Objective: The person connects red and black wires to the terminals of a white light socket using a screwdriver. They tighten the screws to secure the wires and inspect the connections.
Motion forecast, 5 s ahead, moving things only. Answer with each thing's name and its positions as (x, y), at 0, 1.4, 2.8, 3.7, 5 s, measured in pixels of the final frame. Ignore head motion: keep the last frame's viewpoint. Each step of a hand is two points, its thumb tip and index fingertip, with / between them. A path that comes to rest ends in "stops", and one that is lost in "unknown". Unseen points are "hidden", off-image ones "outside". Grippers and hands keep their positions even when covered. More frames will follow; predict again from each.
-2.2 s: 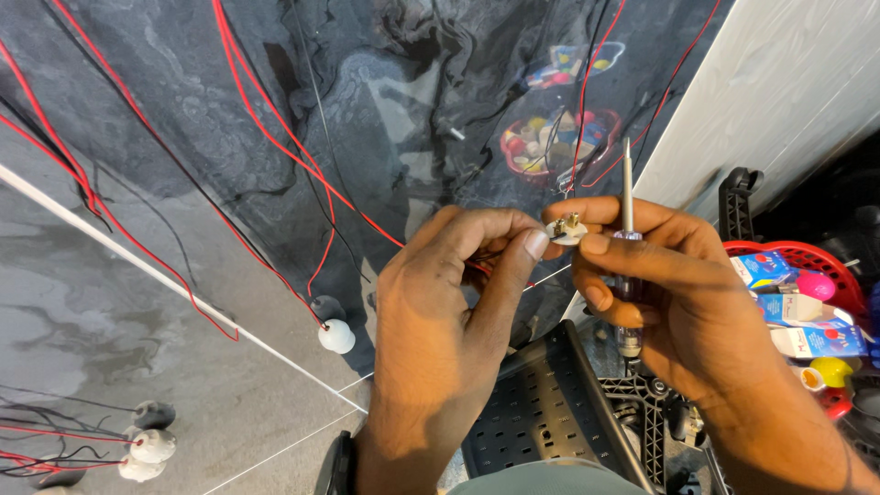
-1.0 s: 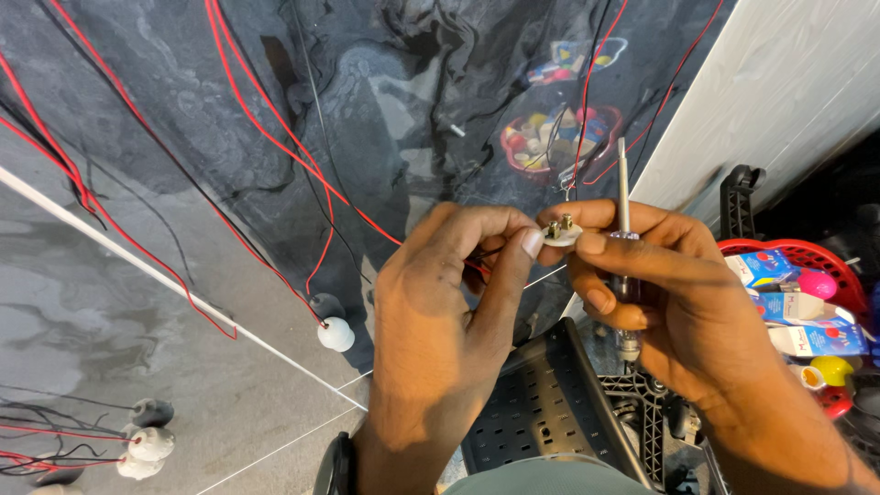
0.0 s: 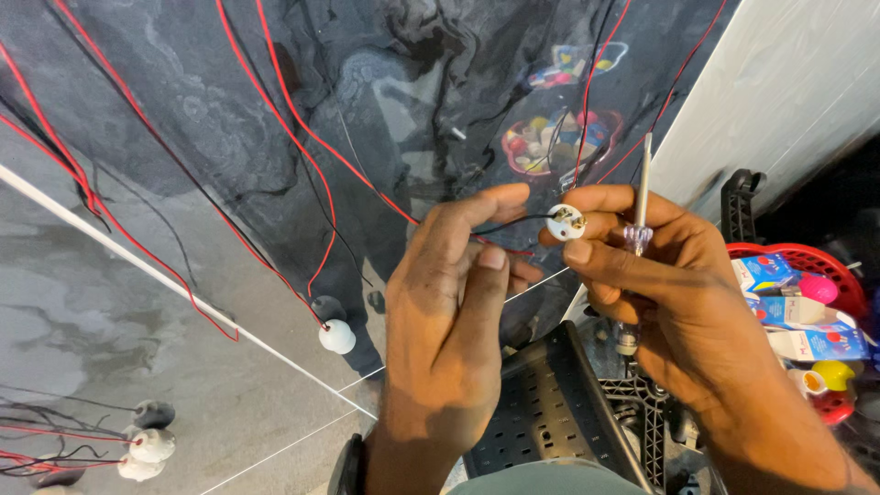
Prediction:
white socket insert with brass terminals: (565, 221) (581, 213) (575, 221) (562, 221) (563, 220)
red and black wire pair: (334, 153) (362, 152) (351, 132) stops
left hand: (491, 248)/(510, 194) (538, 233)/(536, 221) (549, 224)/(553, 208) (542, 220)/(536, 213) (555, 225)/(537, 223)
right hand: (584, 247)/(571, 205) (583, 237)/(592, 210) (581, 238)/(569, 227) (589, 231)/(575, 213) (577, 241)/(564, 218)

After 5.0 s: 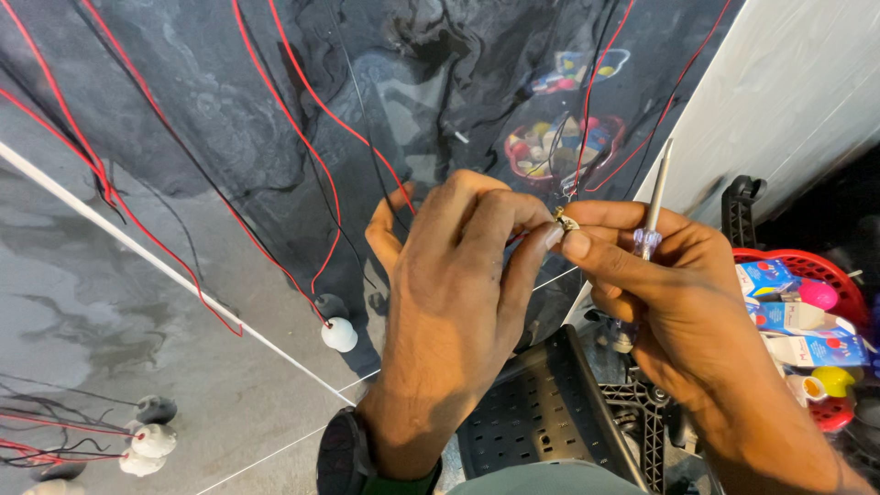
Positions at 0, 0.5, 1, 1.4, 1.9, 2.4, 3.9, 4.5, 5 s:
white socket insert with brass terminals: (567, 221) (563, 224) (548, 230) (544, 231) (558, 228) (558, 235) (623, 271) (653, 265) (647, 251)
clear-handled tester screwdriver: (645, 243) (643, 244) (639, 246) (638, 245) (647, 246) (646, 253) (699, 295) (721, 299) (717, 284)
red and black wire pair: (357, 135) (337, 163) (346, 154) (336, 159) (355, 152) (356, 144) (446, 113) (460, 128) (446, 141)
left hand: (559, 225)/(541, 223) (552, 241)/(537, 233) (526, 213)/(526, 190) (528, 234)/(529, 214) (543, 244)/(548, 210) (547, 247)/(544, 220) (617, 224)/(618, 213) (629, 223)/(637, 208) (633, 257)/(628, 236)
right hand: (580, 243)/(567, 220) (577, 244)/(567, 223) (566, 261)/(562, 220) (566, 254)/(561, 221) (569, 258)/(569, 222) (571, 264)/(571, 222) (626, 289)/(625, 270) (660, 279)/(656, 259) (652, 279)/(652, 240)

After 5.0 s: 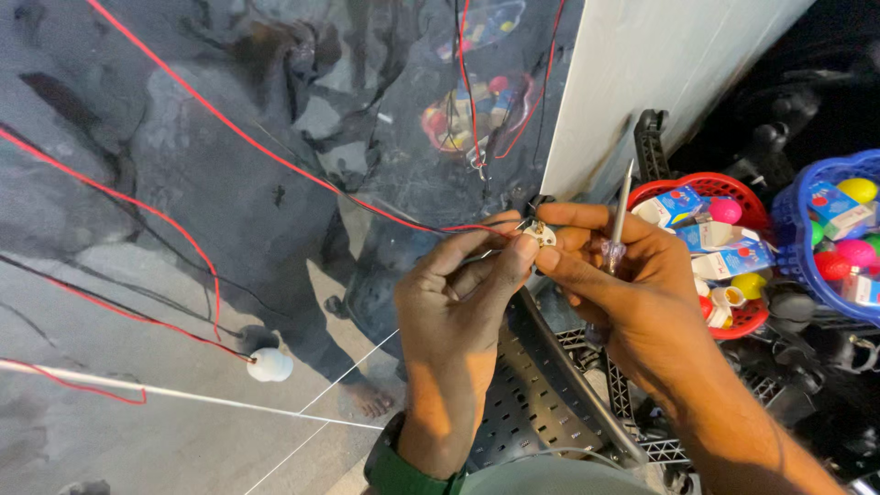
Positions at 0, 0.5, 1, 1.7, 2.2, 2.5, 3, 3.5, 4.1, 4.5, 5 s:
white socket insert with brass terminals: (539, 234) (512, 235) (512, 230) (520, 251) (528, 265) (503, 272) (420, 276) (364, 299) (346, 287) (359, 301) hidden
clear-handled tester screwdriver: (612, 252) (579, 245) (582, 246) (608, 255) (664, 251) (663, 255) (706, 244) (572, 261) (539, 262) (513, 277) (504, 287)
white socket cap: hidden hidden hidden hidden hidden hidden (667, 259) (543, 248) (503, 250) (476, 268) (468, 278)
red and black wire pair: (289, 165) (234, 196) (250, 146) (312, 204) (312, 204) (312, 204) (312, 204) (312, 204) (204, 170) (176, 197) (188, 181)
left hand: (523, 247)/(517, 222) (481, 253)/(489, 238) (479, 237)/(499, 230) (507, 257)/(519, 242) (517, 267)/(532, 255) (488, 272)/(503, 251) (400, 281)/(410, 252) (341, 268)/(363, 265) (385, 255)/(380, 242) (397, 259)/(408, 251) (421, 265)/(460, 268)
right hand: (551, 260)/(546, 217) (519, 254)/(507, 223) (524, 258)/(514, 216) (583, 240)/(553, 243) (659, 268)/(654, 254) (663, 275)/(664, 261) (674, 258)/(674, 250) (571, 252)/(533, 236) (522, 239)/(485, 232) (491, 260)/(461, 251) (492, 270)/(443, 254)

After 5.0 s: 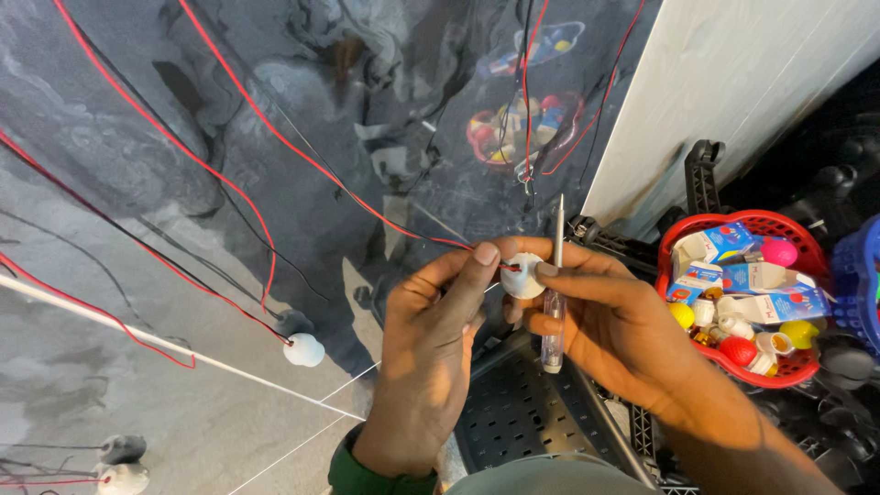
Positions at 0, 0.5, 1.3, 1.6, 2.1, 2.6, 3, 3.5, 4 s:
white socket insert with brass terminals: hidden hidden hidden (417, 296) (416, 296) (415, 296) (434, 299) (414, 283) (392, 266)
clear-handled tester screwdriver: (555, 286) (557, 291) (556, 283) (561, 274) (565, 280) (565, 286) (564, 281) (576, 245) (569, 220)
white socket cap: (521, 275) (521, 280) (510, 281) (507, 274) (496, 276) (472, 269) (467, 260) (408, 217) (416, 200)
red and black wire pair: (309, 161) (264, 191) (268, 213) (290, 185) (325, 174) (336, 170) (331, 172) (330, 160) (343, 128)
left hand: (483, 255)/(517, 264) (487, 254)/(483, 255) (482, 270)/(478, 264) (444, 250)/(471, 248) (467, 259)/(491, 259) (441, 257)/(479, 256) (499, 258)/(505, 268) (373, 213)/(427, 238) (400, 280)/(405, 229)
right hand: (546, 269)/(499, 250) (545, 269)/(495, 257) (524, 280)/(498, 264) (523, 271)/(505, 260) (520, 269)/(516, 272) (505, 282)/(491, 288) (503, 287)/(490, 278) (576, 275)/(503, 223) (507, 215)/(489, 203)

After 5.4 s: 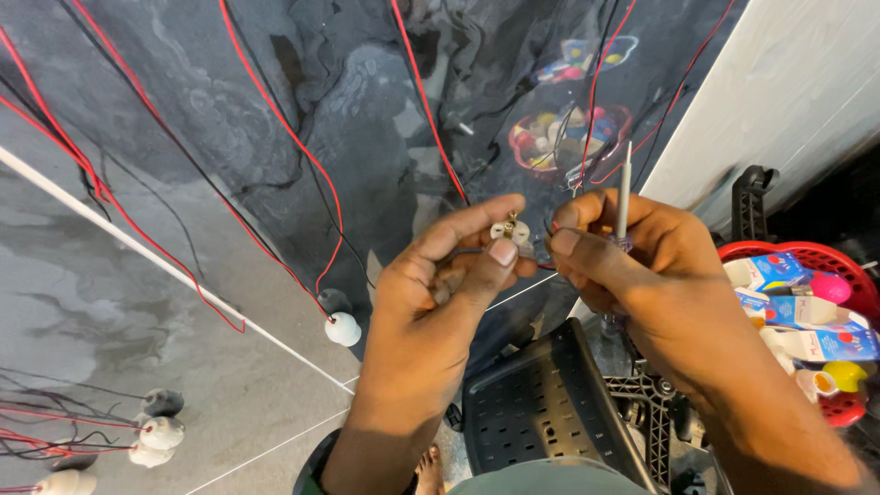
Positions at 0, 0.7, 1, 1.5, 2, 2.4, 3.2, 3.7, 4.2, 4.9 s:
white socket insert with brass terminals: (510, 231) (511, 242) (515, 247) (526, 247) (551, 241) (545, 241) (531, 219) (544, 228) (520, 210) (519, 215)
clear-handled tester screwdriver: (620, 242) (618, 246) (621, 250) (634, 251) (665, 236) (657, 226) (654, 236) (655, 212) (649, 224) (663, 222)
red and black wire pair: (439, 142) (471, 133) (468, 132) (479, 137) (533, 139) (502, 143) (474, 123) (468, 140) (454, 103) (480, 126)
left hand: (509, 251)/(516, 208) (486, 261)/(515, 224) (500, 262)/(520, 224) (519, 261)/(536, 224) (553, 260)/(565, 217) (555, 264)/(552, 219) (530, 234)/(537, 195) (544, 248)/(539, 204) (505, 235)/(512, 186) (519, 237)/(504, 177)
right hand: (559, 238)/(553, 240) (551, 262)/(546, 257) (550, 269)/(547, 270) (559, 272)/(553, 266) (582, 265)/(570, 254) (578, 250)/(573, 236) (568, 247)/(577, 198) (577, 242)/(578, 204) (550, 239)/(572, 201) (558, 233)/(590, 176)

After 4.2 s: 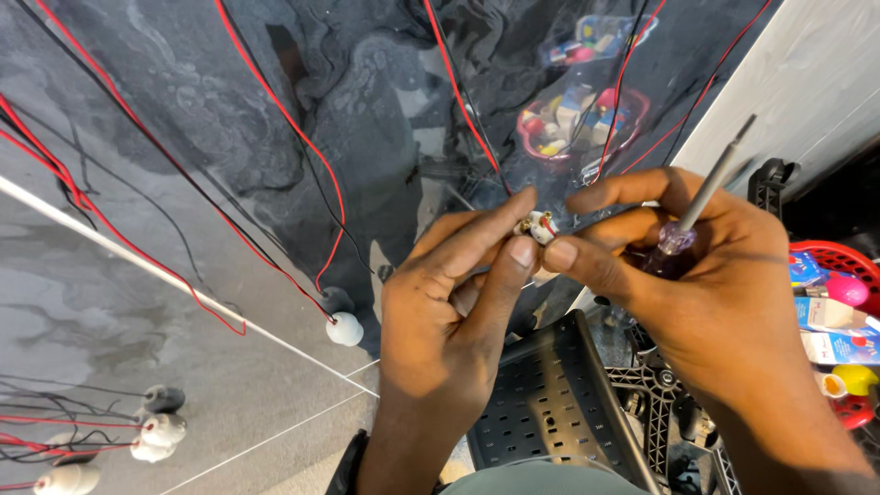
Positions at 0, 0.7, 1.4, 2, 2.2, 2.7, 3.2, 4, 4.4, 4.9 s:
white socket insert with brass terminals: (539, 227) (540, 236) (593, 259) (575, 244) (568, 244) (566, 246) (571, 248) stops
clear-handled tester screwdriver: (675, 238) (693, 238) (723, 233) (692, 223) (692, 225) (707, 233) (726, 247) (720, 268) (680, 260) (675, 262)
red and black wire pair: (465, 110) (495, 137) (534, 170) (485, 134) (483, 125) (457, 121) (482, 123) (499, 125) (461, 126) (441, 124)
left hand: (523, 254)/(529, 199) (540, 257)/(524, 195) (578, 283)/(579, 252) (575, 268)/(568, 218) (558, 268)/(561, 219) (560, 272)/(559, 226) (569, 271)/(563, 223) (562, 271)/(559, 218) stops
right hand: (568, 253)/(590, 211) (577, 247)/(611, 187) (627, 272)/(629, 204) (601, 274)/(600, 203) (588, 270)/(596, 196) (598, 261)/(614, 194) (592, 270)/(624, 193) (598, 269)/(614, 221) (592, 268)/(595, 265) (596, 269)/(590, 268)

